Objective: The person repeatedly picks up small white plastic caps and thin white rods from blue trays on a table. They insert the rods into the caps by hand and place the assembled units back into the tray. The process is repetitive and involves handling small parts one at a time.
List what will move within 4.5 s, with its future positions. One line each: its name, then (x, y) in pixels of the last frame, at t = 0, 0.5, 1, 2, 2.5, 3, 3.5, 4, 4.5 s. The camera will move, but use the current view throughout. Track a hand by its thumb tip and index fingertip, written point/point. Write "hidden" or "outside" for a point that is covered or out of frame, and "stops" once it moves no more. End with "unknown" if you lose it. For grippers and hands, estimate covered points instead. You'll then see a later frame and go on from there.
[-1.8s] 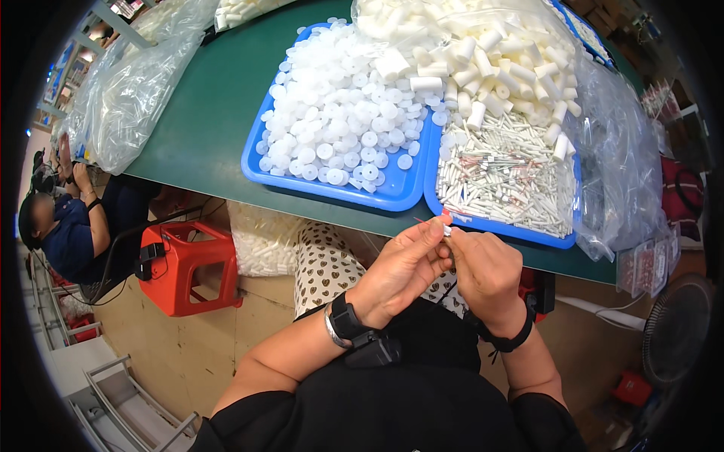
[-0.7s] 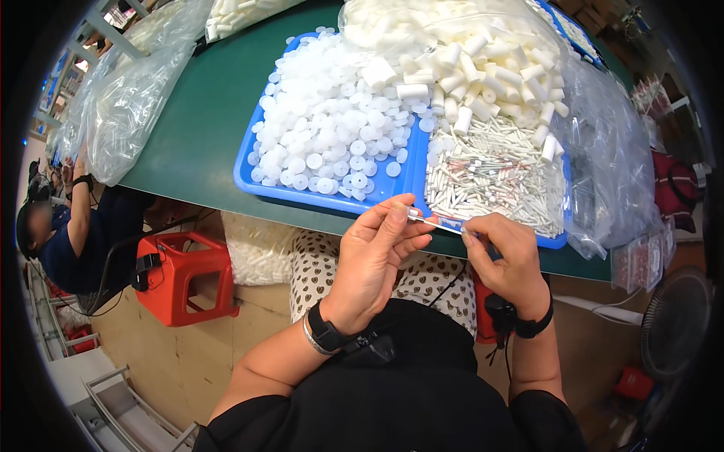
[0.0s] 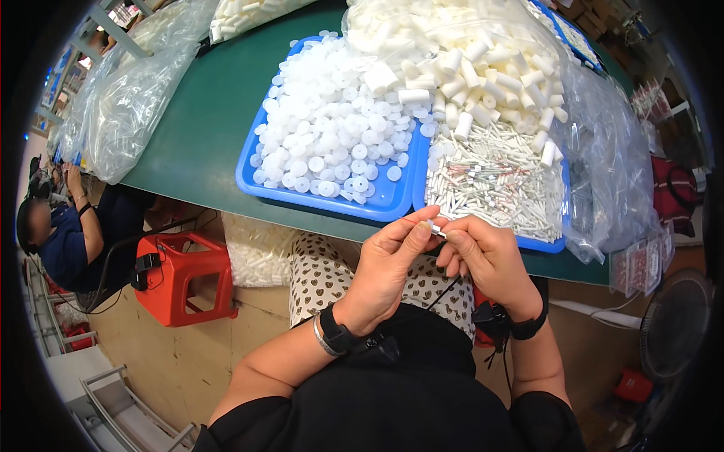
translucent round plastic cap: (430, 226) (420, 224) (406, 208) (434, 243) (430, 250) (417, 249) (404, 240) (415, 267) (414, 253)
small wired core with white collar: (436, 229) (426, 227) (412, 214) (437, 249) hidden hidden hidden hidden hidden
thin white rod: (443, 234) (446, 243) (436, 231) (451, 271) (455, 270) (460, 268) (451, 255) hidden hidden
white foam cylinder: (464, 125) (470, 125) (475, 124) (443, 258) (442, 266) (440, 259) (427, 246) (435, 269) (433, 256)
clear plastic tube: hidden hidden hidden hidden hidden hidden (456, 253) (439, 269) (434, 256)
left hand: (422, 226)/(435, 211) (408, 215)/(427, 208) (392, 203)/(415, 195) (427, 235)/(443, 236) (438, 257)/(447, 239) (438, 247)/(448, 252) (424, 230)/(434, 236) (446, 279)/(457, 239) (412, 235)/(446, 218)
right hand: (448, 236)/(439, 236) (458, 128)/(464, 123) (476, 127)/(481, 113) (447, 255)/(442, 257) (458, 265)/(458, 255) (565, 203)/(578, 188) (461, 271)/(463, 248) (438, 279)/(440, 260) (427, 263)/(434, 245)

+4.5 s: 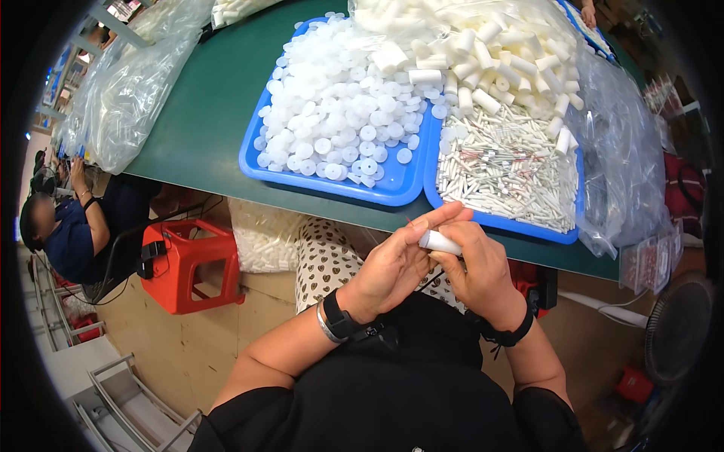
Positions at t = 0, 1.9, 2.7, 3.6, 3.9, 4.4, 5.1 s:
translucent round plastic cap: (424, 240) (416, 234) (403, 248) hidden hidden hidden hidden
white foam cylinder: (443, 243) (427, 244) (413, 255) hidden hidden hidden hidden
clear plastic tube: (445, 243) (428, 245) (414, 256) hidden hidden hidden hidden
clear plastic bag: hidden (359, 247) (359, 247) (381, 251) (378, 254) (381, 256) (390, 254)
left hand: (422, 220)/(458, 204) (400, 222)/(440, 211) (405, 229)/(440, 230) (372, 242)/(377, 230) (355, 256)/(353, 254) (347, 258)/(351, 248) (387, 172)/(392, 159)
right hand: (437, 250)/(445, 232) (424, 249)/(418, 242) (412, 263)/(409, 252) (394, 249)/(396, 228) (413, 277)/(410, 274) (411, 287)/(408, 269) (501, 142)/(506, 147)

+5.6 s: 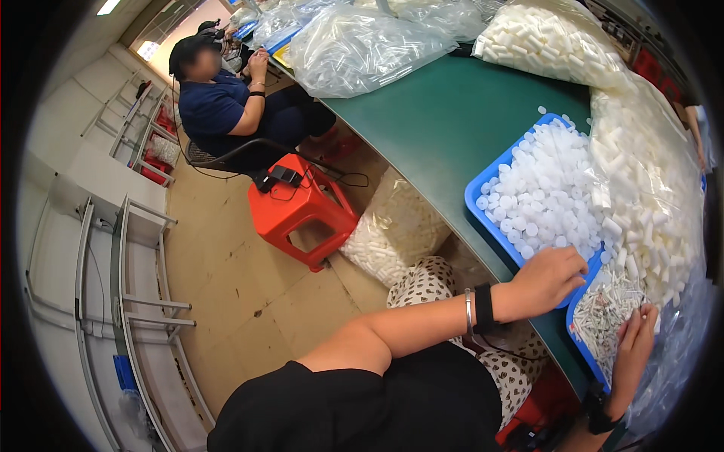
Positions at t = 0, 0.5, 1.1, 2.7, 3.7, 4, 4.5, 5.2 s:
translucent round plastic cap: hidden (566, 315) (567, 321) (566, 321) (562, 331) (562, 328) (563, 315) (570, 295)
small wired core with white collar: hidden (580, 338) (579, 346) (573, 344) (566, 336) (565, 332) (564, 322) (573, 301)
thin white rod: hidden hidden hidden hidden hidden hidden (566, 342) (583, 325)
left hand: (580, 283)/(582, 275) (564, 300)/(575, 308) (566, 308)/(573, 313) (566, 315)/(571, 314) (560, 328)/(569, 334) (562, 322)/(566, 328) (561, 307)/(564, 312) (570, 290)/(574, 291)
right hand: (636, 313)/(633, 317) (576, 349)/(583, 345) (579, 355)/(583, 355) (572, 355)/(579, 350) (568, 341)/(563, 345) (564, 339)/(558, 342) (591, 331)/(592, 328) (583, 342)/(591, 339)

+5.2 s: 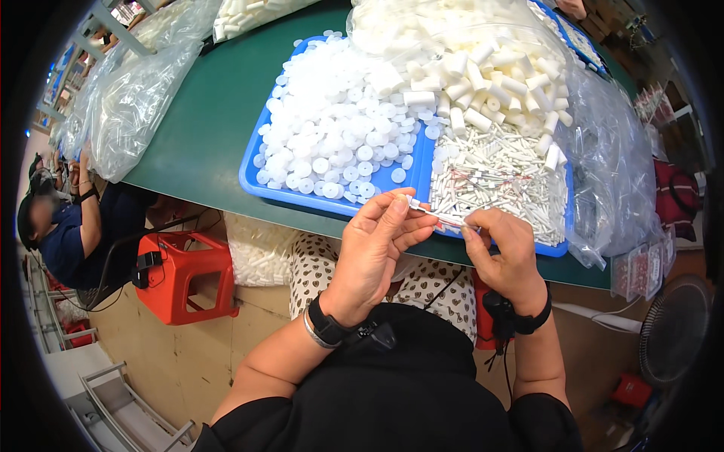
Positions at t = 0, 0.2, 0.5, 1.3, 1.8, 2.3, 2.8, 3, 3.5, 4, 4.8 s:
translucent round plastic cap: (407, 201) (415, 205) (433, 217) (429, 224) (446, 251) (443, 249) (432, 253) (427, 252) (401, 229) (399, 231) (420, 248)
small wired core with white collar: (415, 205) (422, 207) (438, 222) (433, 231) (448, 258) hidden hidden hidden hidden hidden hidden
thin white rod: (449, 219) (449, 221) (447, 229) (450, 253) (453, 280) (467, 286) (473, 278) (465, 276) (450, 240) (446, 236) hidden
white foam cylinder: (552, 157) (552, 157) (552, 157) (548, 156) (464, 263) (455, 267) (457, 264) (449, 263) (427, 235) (424, 233) (439, 253)
clear plastic tube: hidden hidden hidden hidden hidden hidden hidden hidden (458, 239) (448, 237) (440, 253)
left hand: (399, 199)/(412, 192) (408, 204)/(421, 195) (422, 216)/(440, 209) (417, 219)/(436, 214) (440, 249)/(454, 243) (438, 245)/(450, 240) (449, 255)/(452, 244) (450, 255)/(454, 249) (419, 218)/(426, 223) (421, 223)/(425, 220) (421, 233)/(451, 211)
right hand: (467, 232)/(473, 225) (464, 227)/(470, 222) (455, 229)/(444, 239) (545, 168)/(551, 155) (469, 250)/(446, 248) (463, 257)/(457, 253) (501, 158)/(494, 145) (503, 151)/(502, 141) (460, 256)/(464, 229) (444, 264)/(449, 236) (428, 262)/(437, 239)

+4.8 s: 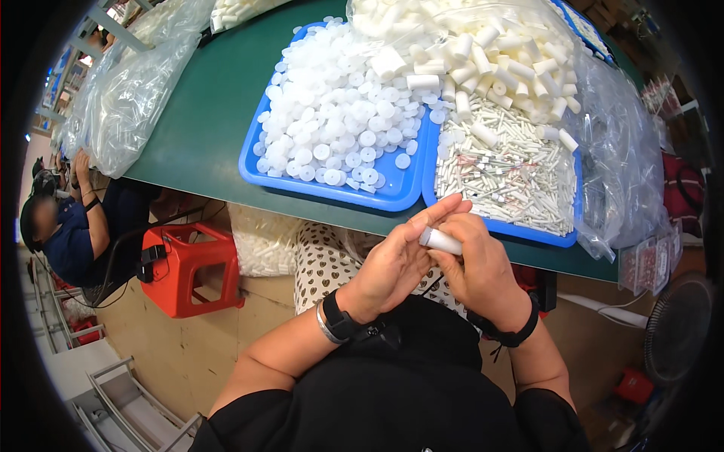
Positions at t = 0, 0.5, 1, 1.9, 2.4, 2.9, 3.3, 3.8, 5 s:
white foam cylinder: (445, 242) (432, 238) (430, 245) (410, 261) hidden hidden hidden hidden hidden
clear plastic tube: (446, 242) (434, 238) (431, 246) (412, 261) hidden hidden hidden hidden hidden
small wired core with white collar: hidden hidden hidden hidden hidden hidden (502, 164) (481, 227) (472, 231)
left hand: (426, 221)/(457, 199) (415, 213)/(452, 203) (406, 214)/(451, 212) (399, 240)/(435, 241) (384, 256)/(402, 266) (389, 183)/(390, 162) (401, 161)/(402, 151) (427, 202)/(445, 196) (433, 213)/(447, 205)
right hand: (434, 252)/(443, 227) (426, 249)/(434, 226) (423, 250)/(431, 226) (404, 271)/(402, 257) (416, 270)/(421, 255) (491, 173)/(491, 173) (510, 176)/(512, 166) (485, 237)/(495, 234) (487, 240)/(486, 227)

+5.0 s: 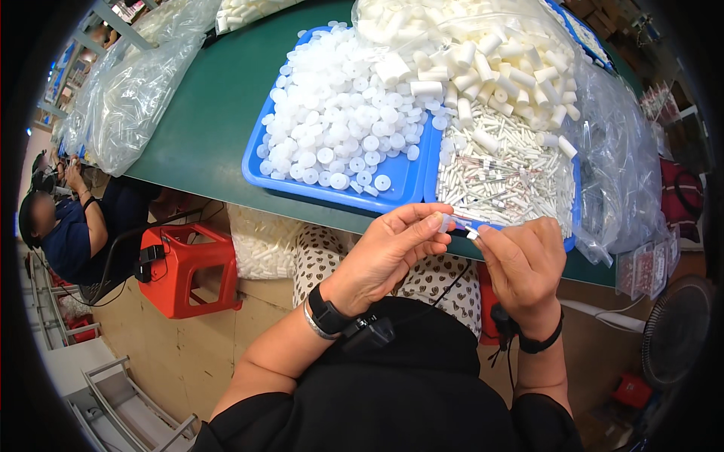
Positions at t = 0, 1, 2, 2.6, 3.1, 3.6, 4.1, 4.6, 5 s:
translucent round plastic cap: (443, 223) (446, 224) (420, 189) (417, 189) (437, 206) (433, 208) (432, 214) (440, 219) (449, 236)
small wired core with white collar: (473, 235) (453, 228) (428, 193) (425, 193) (445, 209) (440, 212) (438, 218) (446, 225) (454, 242)
thin white rod: hidden hidden (457, 210) (459, 211) (456, 215) (449, 216) (459, 235) (462, 247) (470, 266)
white foam cylinder: (485, 140) (485, 140) (485, 140) (485, 140) (485, 140) (485, 140) (483, 141) (466, 227) (459, 255)
left hand: (434, 217)/(448, 210) (440, 226)/(456, 221) (410, 191)/(427, 174) (408, 190)/(421, 176) (430, 210)/(440, 187) (428, 212)/(436, 194) (422, 209)/(439, 200) (434, 222)/(449, 211) (443, 233)/(457, 224)
right hand: (487, 244)/(486, 231) (455, 236)/(458, 238) (473, 215)/(478, 209) (475, 218)/(483, 211) (461, 222)/(463, 215) (450, 225)/(449, 200) (488, 150)/(492, 140) (477, 227)/(468, 221) (467, 248)/(466, 243)

